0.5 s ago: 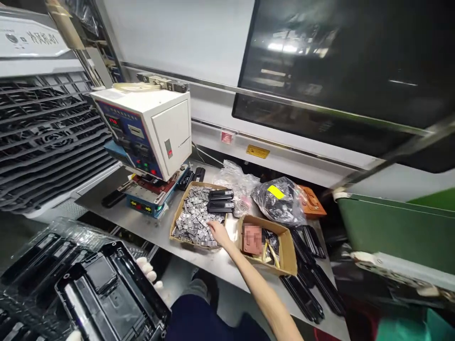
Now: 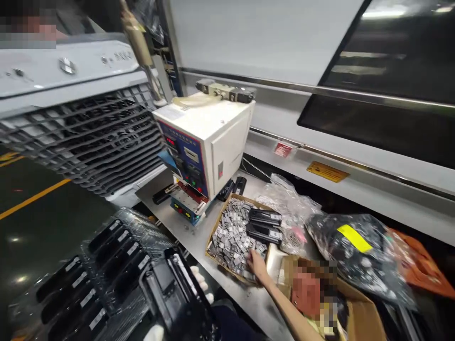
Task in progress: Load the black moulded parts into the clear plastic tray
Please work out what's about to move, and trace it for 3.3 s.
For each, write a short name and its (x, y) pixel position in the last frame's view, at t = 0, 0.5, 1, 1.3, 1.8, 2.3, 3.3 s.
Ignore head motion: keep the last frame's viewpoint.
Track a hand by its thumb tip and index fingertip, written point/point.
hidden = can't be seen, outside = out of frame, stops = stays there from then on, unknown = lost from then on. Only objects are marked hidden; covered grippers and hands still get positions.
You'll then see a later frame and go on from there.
black moulded plastic housing: hidden (244, 283) outside outside outside (319, 329) (306, 319)
small grey clip: hidden hidden outside outside hidden hidden (311, 326)
right hand: (245, 260)/(248, 259) (282, 266)/(273, 260) outside outside outside outside outside/(323, 328)

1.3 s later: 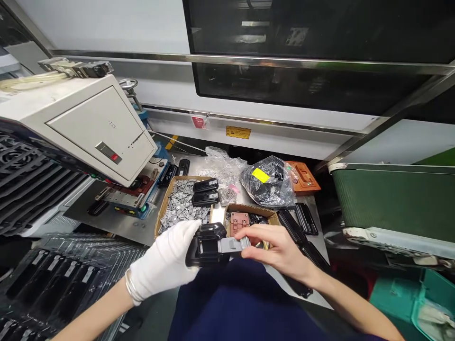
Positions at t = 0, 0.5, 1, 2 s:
black moulded plastic housing: (208, 245) (210, 241) (201, 237) (199, 236)
small grey clip: (234, 244) hidden hidden (202, 239)
left hand: (194, 250)/(204, 224) (196, 250)/(205, 223) (203, 252)/(197, 228) (194, 242)/(195, 220)
right hand: (239, 255)/(234, 242) (204, 263)/(206, 256) (199, 257)/(197, 245) (209, 246)/(205, 235)

